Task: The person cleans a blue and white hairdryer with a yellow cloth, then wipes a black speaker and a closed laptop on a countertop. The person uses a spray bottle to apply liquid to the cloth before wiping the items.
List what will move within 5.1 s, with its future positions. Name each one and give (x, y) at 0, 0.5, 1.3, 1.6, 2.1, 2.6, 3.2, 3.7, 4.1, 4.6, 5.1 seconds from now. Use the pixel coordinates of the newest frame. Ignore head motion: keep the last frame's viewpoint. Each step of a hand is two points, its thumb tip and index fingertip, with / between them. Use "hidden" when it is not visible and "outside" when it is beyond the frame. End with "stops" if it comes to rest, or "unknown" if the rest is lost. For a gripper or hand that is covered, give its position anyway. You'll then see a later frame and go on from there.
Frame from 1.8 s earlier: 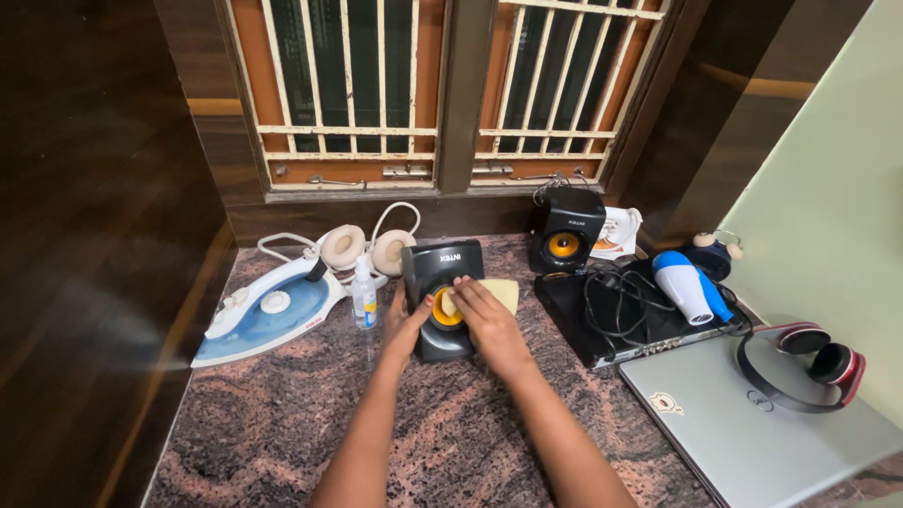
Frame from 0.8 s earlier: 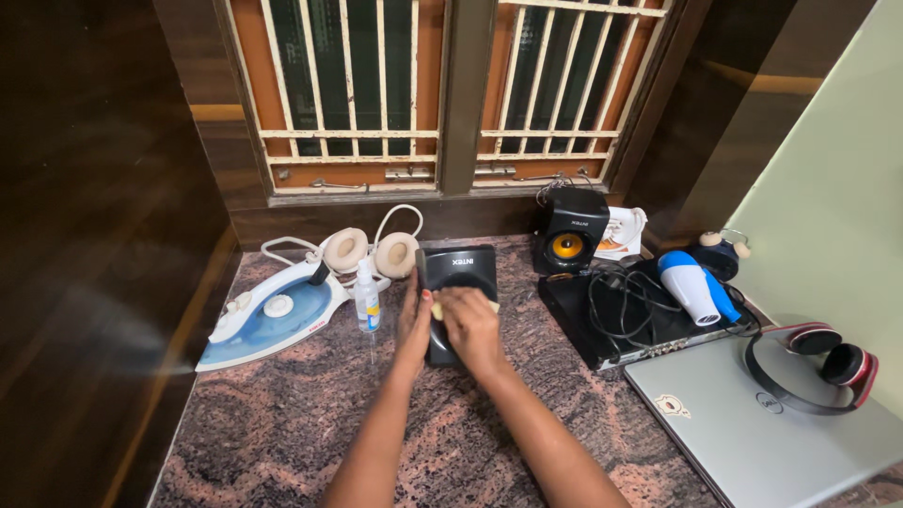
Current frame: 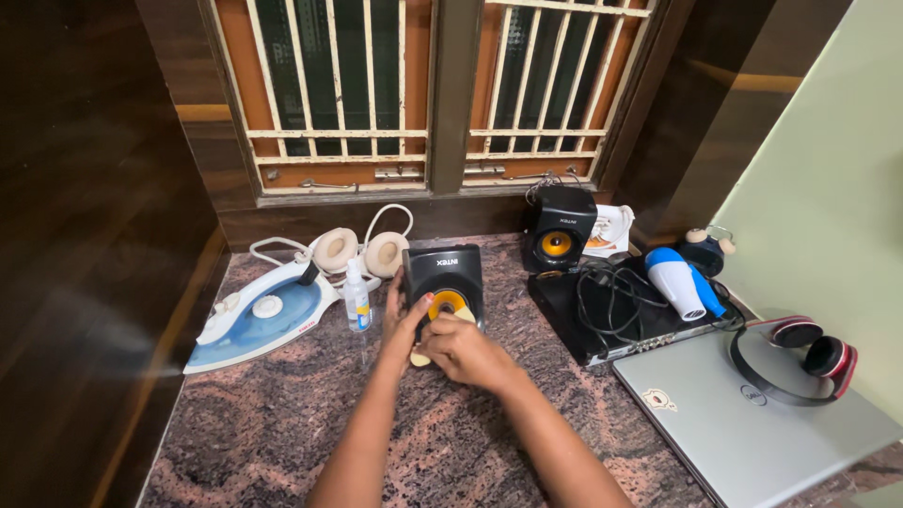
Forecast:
yellow cloth: (444, 334) (443, 339) (459, 335) (474, 320) (495, 299) (492, 301) (497, 293) (486, 280) (461, 287) (453, 268) (456, 323)
left hand: (428, 297)/(402, 268) (428, 297)/(401, 270) (427, 301)/(400, 269) (428, 304)/(399, 269) (431, 312)/(415, 272) (431, 294)/(417, 273) (424, 297)/(428, 290) (437, 292)/(399, 258) (421, 289)/(390, 255) stops
right hand: (429, 357)/(421, 355) (436, 362)/(421, 360) (457, 356)/(444, 355) (478, 319)/(471, 308) (496, 282)/(498, 274) (493, 285)/(493, 280) (505, 277)/(494, 266) (487, 284)/(492, 271) (429, 326)/(432, 285) (428, 292)/(423, 256) (445, 354)/(427, 323)

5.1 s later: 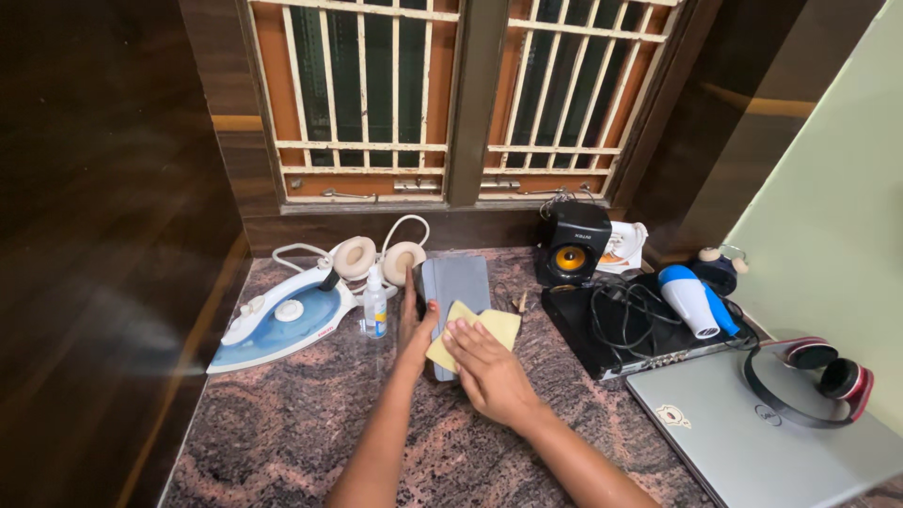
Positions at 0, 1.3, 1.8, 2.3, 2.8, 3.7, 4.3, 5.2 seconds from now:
yellow cloth: (474, 336) (473, 320) (475, 310) (469, 283) (475, 305) (476, 284) (472, 279) (481, 329)
right hand: (462, 366)/(446, 334) (465, 348)/(449, 324) (454, 339)/(444, 310) (455, 308)/(448, 272) (465, 335)/(451, 302) (454, 312)/(448, 277) (454, 302)/(447, 268) (463, 354)/(464, 317)

